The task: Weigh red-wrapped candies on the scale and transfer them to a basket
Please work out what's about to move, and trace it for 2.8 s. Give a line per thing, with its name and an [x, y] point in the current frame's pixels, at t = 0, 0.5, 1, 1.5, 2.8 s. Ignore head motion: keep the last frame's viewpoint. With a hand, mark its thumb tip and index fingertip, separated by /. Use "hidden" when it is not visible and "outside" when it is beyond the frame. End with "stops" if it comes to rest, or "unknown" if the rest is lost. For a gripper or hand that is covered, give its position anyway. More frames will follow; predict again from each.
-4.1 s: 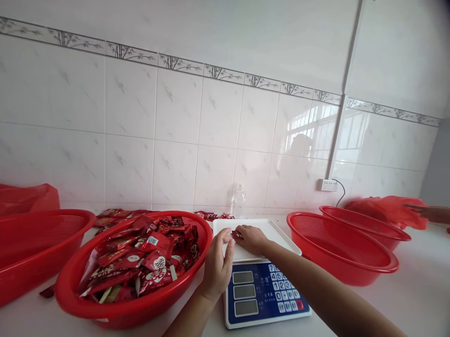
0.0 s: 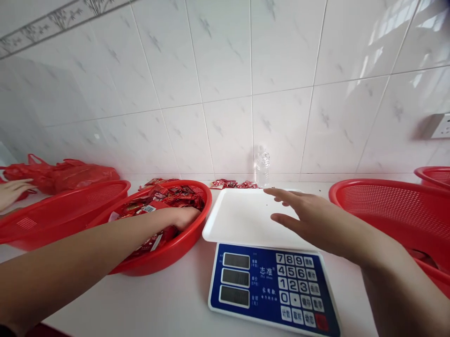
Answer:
bunch of red-wrapped candies: hidden [189, 199] [243, 195] [260, 211] [263, 213]
left hand: [199, 219]/[200, 218] [194, 194]/[197, 188] [249, 186]/[244, 179] [251, 205]/[250, 198] [258, 214]/[255, 204]
right hand: [273, 216]/[264, 190] [280, 214]/[269, 190] [275, 216]/[266, 194] [269, 233]/[256, 209] [279, 218]/[279, 215]

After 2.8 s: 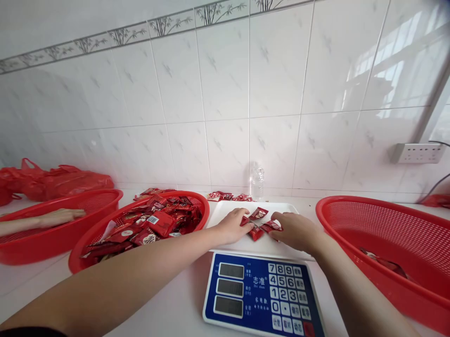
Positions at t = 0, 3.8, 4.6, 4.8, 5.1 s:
red-wrapped candy: hidden hidden [202, 199] [224, 210] [235, 234]
left hand: [254, 225]/[251, 216] [201, 226]/[198, 222] [210, 202]/[207, 197] [234, 219]/[231, 209] [247, 218]/[246, 206]
right hand: [273, 230]/[274, 227] [271, 229]/[266, 216] [273, 228]/[266, 216] [275, 227]/[265, 214] [277, 225]/[269, 212]

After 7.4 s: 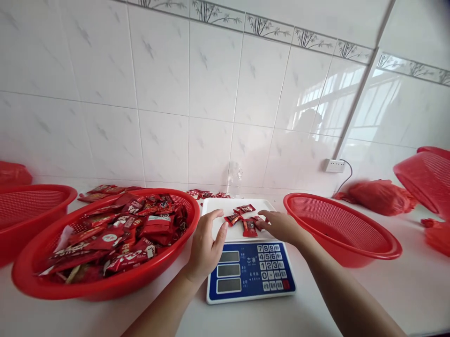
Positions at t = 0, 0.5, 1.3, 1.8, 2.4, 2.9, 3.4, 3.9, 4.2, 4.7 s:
bunch of red-wrapped candies: [250, 222] [236, 221] [232, 222] [231, 218] [238, 227] [238, 227] [238, 227] [235, 223] [238, 220] [285, 204]
red-wrapped candy: [233, 218] [230, 222] hidden hidden [251, 204] [290, 202] hidden hidden hidden hidden
left hand: [224, 225]/[224, 213] [216, 221]/[214, 209] [217, 223]/[215, 210] [215, 222]/[214, 210] [215, 223]/[215, 211] [216, 224]/[216, 212] [219, 225]/[219, 213] stops
right hand: [257, 220]/[257, 215] [230, 229]/[229, 213] [232, 226]/[227, 219] [233, 221]/[232, 218] [244, 202]/[246, 205] [282, 199]/[283, 202] [274, 216]/[273, 207] [240, 229]/[233, 219] [246, 224]/[239, 216] [283, 203]/[281, 198]

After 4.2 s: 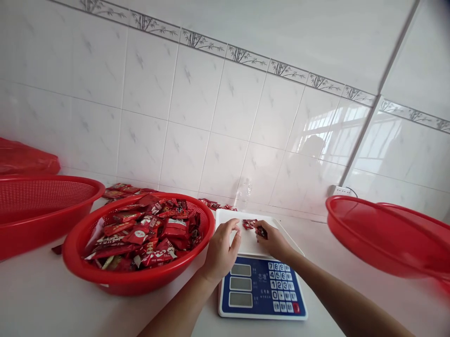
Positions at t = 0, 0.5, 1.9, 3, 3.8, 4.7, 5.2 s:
bunch of red-wrapped candies: [259, 230] [306, 220] [249, 221] hidden hidden hidden hidden
left hand: [239, 234]/[240, 222] [239, 234]/[241, 223] [242, 233]/[243, 222] [242, 233]/[244, 222] [247, 244]/[250, 234] unknown
right hand: [260, 237]/[253, 229] [299, 220]/[296, 216] [242, 226]/[244, 222] unknown

